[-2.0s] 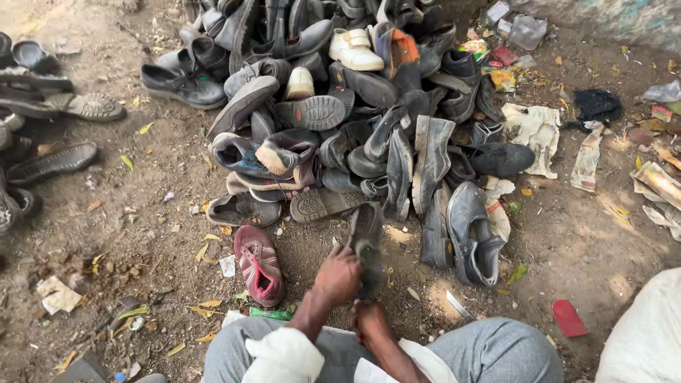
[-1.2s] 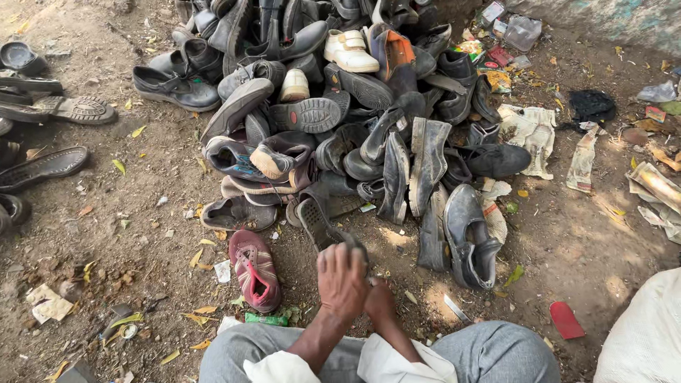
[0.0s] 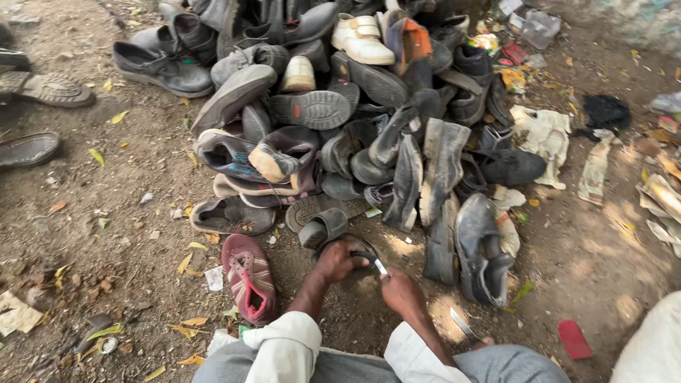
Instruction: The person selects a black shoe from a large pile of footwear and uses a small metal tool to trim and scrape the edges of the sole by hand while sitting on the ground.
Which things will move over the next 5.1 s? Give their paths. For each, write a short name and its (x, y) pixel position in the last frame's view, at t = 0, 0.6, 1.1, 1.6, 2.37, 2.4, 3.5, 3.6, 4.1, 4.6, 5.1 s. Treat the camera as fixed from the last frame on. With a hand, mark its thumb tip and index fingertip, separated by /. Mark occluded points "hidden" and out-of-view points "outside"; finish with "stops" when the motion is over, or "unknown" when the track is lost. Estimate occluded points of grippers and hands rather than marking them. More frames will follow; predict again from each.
small metal knife: (381, 268) (376, 278) (359, 278) (352, 282) (362, 279) (362, 278) hidden hidden (412, 268) (375, 259) (372, 258)
dark shoe sole with grid pattern: (349, 251) (352, 250) (349, 249) (349, 245) (344, 273) (345, 273) (342, 288) (342, 288) (342, 288) (342, 288) (328, 268)
worn dark shoe upper: (325, 229) (328, 231) (323, 231) (317, 229) (329, 241) (331, 241) (341, 239) (341, 241) (236, 252) hidden hidden
left hand: (365, 264)/(366, 256) (364, 246)/(364, 242) (359, 241)/(359, 238) (367, 248)/(365, 237) (360, 263)/(351, 263) (359, 261)/(351, 262) (349, 248)/(345, 248) (353, 247)/(347, 245) (198, 267)/(206, 244) (234, 315)/(219, 281) (286, 285)/(298, 264)
right hand: (384, 275)/(384, 279) (378, 286)/(381, 291) (358, 289)/(355, 291) (350, 289)/(348, 293) (367, 278)/(364, 278) (367, 276)/(365, 276) (346, 323)/(346, 325) (352, 316)/(352, 317) (416, 279)/(417, 274) (384, 275)/(388, 281) (379, 269)/(384, 275)

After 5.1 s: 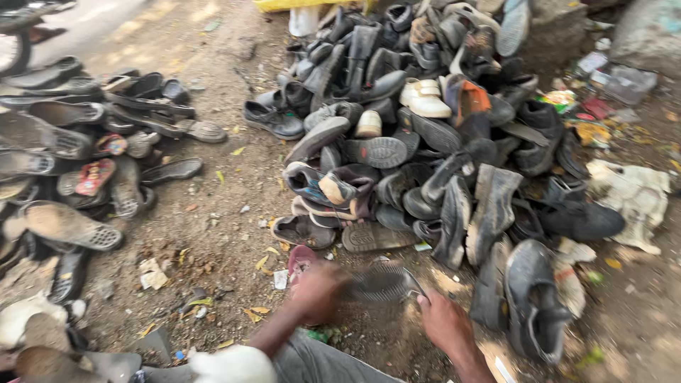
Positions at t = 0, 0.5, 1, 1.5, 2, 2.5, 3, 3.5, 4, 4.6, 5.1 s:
small metal knife: (416, 286) (408, 284) (411, 280) (417, 274) (420, 274) (409, 280) (413, 280) (403, 293) (406, 297) hidden hidden
black lace-up shoe: (380, 236) (380, 236) (378, 236) (370, 254) (378, 286) (395, 279) (417, 279) (418, 279) (420, 278) (423, 281) (423, 287)
left hand: (336, 296)/(349, 280) (322, 237)/(321, 234) (372, 251)/(375, 230) (361, 277)/(357, 260) (351, 269)/(351, 271) (376, 309)/(376, 308) (382, 289)/(383, 290) (396, 295)/(387, 294) (391, 281)/(385, 291) (396, 297)/(392, 299) (393, 291)/(390, 292)
right hand: (421, 297)/(427, 305) (412, 294)/(417, 295) (415, 292)/(417, 300) (422, 289)/(423, 297) (422, 286)/(425, 291) (416, 298)/(419, 283) (419, 293)/(422, 299) (413, 307)/(416, 309) (412, 320)/(417, 319) (408, 308)/(410, 305) (409, 328)/(417, 319)

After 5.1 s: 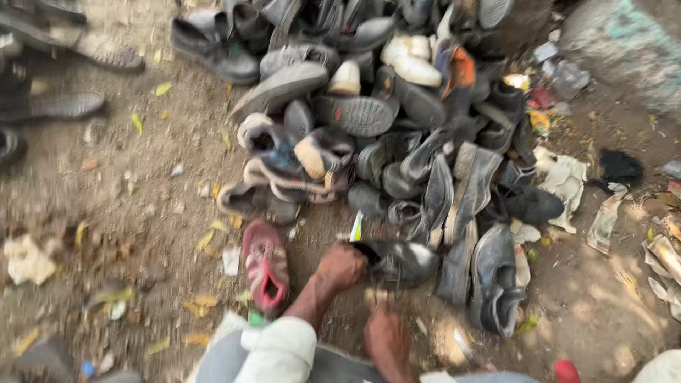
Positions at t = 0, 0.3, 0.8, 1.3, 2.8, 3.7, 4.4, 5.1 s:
small metal knife: hidden hidden (373, 277) hidden hidden hidden hidden (351, 306)
black lace-up shoe: (395, 263) (399, 259) (396, 258) (396, 257) (401, 257) (371, 251) (379, 241) (378, 243)
left hand: (362, 265)/(358, 266) (367, 267)/(360, 271) (365, 265)/(358, 265) (364, 262)/(361, 262) (370, 260)/(375, 256) (359, 274)/(353, 273) (371, 273)/(364, 275) (379, 274)/(369, 276)
right hand: (379, 305)/(386, 294) (380, 285)/(380, 279) (376, 294)/(377, 293) (370, 290)/(373, 283) (366, 285)/(358, 294) (353, 292)/(350, 298) (362, 295)/(360, 297) (349, 318)/(344, 331)

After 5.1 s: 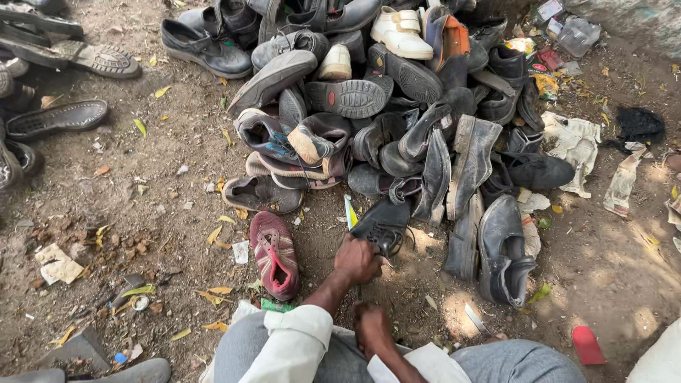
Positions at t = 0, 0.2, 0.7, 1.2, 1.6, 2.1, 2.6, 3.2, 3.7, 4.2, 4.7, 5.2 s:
small metal knife: (359, 294) hidden hidden hidden (385, 267) (385, 276) (377, 284) (372, 279) (396, 277) (425, 275) (398, 253) (399, 228)
black lace-up shoe: (380, 229) (380, 226) (379, 233) (350, 243) (345, 225) (345, 222) (344, 223) (344, 221) (345, 219) (349, 226) (346, 223) (339, 246)
dark insole: hidden hidden hidden hidden hidden hidden hidden hidden hidden (379, 258) (373, 247) (317, 248)
left hand: (383, 260)/(373, 263) (384, 258)/(379, 256) (372, 288)/(373, 271) (376, 308)/(375, 305) (386, 256)/(378, 253) (389, 254)/(382, 251) (388, 255)/(379, 252) (387, 241)/(383, 244) (369, 276)/(366, 264) (380, 268)/(364, 265) (385, 247)/(380, 251) (315, 245)/(317, 237)
right hand: (358, 305)/(354, 318) (357, 297)/(351, 307) (356, 296)/(351, 302) (383, 301)/(381, 304) (384, 265)/(385, 266) (385, 283)/(386, 291) (377, 287)/(376, 292) (366, 282)/(364, 288) (366, 286)/(362, 290) (431, 290)/(434, 292) (406, 270)/(410, 271) (403, 247)/(403, 251)

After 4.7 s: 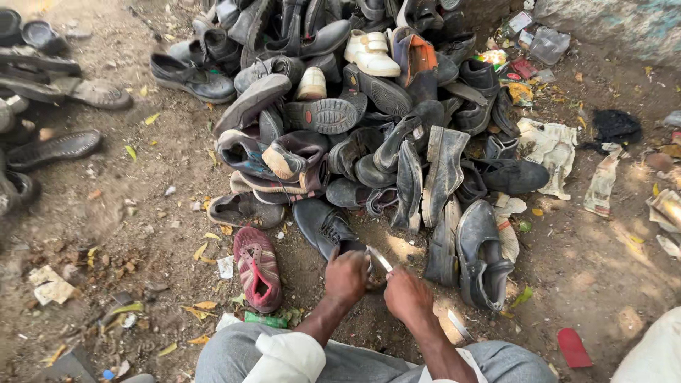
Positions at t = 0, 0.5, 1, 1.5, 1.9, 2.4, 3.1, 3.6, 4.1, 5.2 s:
small metal knife: (381, 261) (379, 236) (375, 236) (367, 243) (380, 239) (405, 261) (373, 269) (368, 275) (363, 281) hidden
black lace-up shoe: (329, 234) (319, 256) (319, 256) (319, 256) (315, 248) (318, 263) (323, 261) (322, 259) (324, 262) (336, 254)
dark insole: (356, 255) (298, 258) hidden hidden hidden hidden hidden hidden hidden hidden
left hand: (368, 255)/(363, 259) (295, 255)/(297, 247) (308, 298)/(319, 289) (226, 311)/(226, 290) (313, 300)/(308, 301) (367, 258)/(363, 255) (372, 254)/(371, 256) (370, 248)/(369, 244) (368, 244)/(369, 242) (365, 257)/(361, 258)
right hand: (389, 276)/(394, 278) (383, 254)/(385, 258) (383, 254)/(382, 261) (377, 260)/(379, 261) (385, 256)/(389, 259) (404, 272)/(398, 272) (376, 268)/(372, 277) (368, 284)/(366, 293) (362, 282)/(362, 286) (367, 277)/(361, 274)

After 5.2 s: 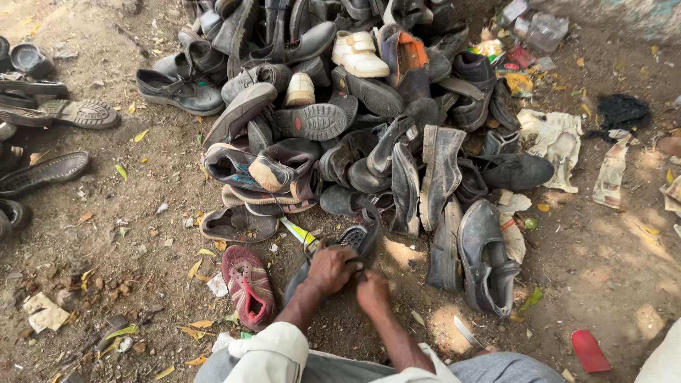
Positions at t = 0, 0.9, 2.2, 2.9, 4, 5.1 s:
small metal knife: hidden (362, 272) (344, 302) (341, 320) (358, 300) (360, 310)
black lace-up shoe: (330, 261) (332, 259) (331, 258) (333, 261) (318, 270) (316, 263)
left hand: (359, 263)/(355, 263) (357, 252)/(356, 250) (349, 236)/(346, 234) (345, 234)/(346, 237) (353, 268)/(341, 266) (345, 249)/(348, 245)
right hand: (364, 281)/(358, 278) (365, 278)/(358, 284) (351, 295)/(342, 302) (346, 313)/(343, 324) (361, 300)/(369, 315) (359, 314)/(364, 322)

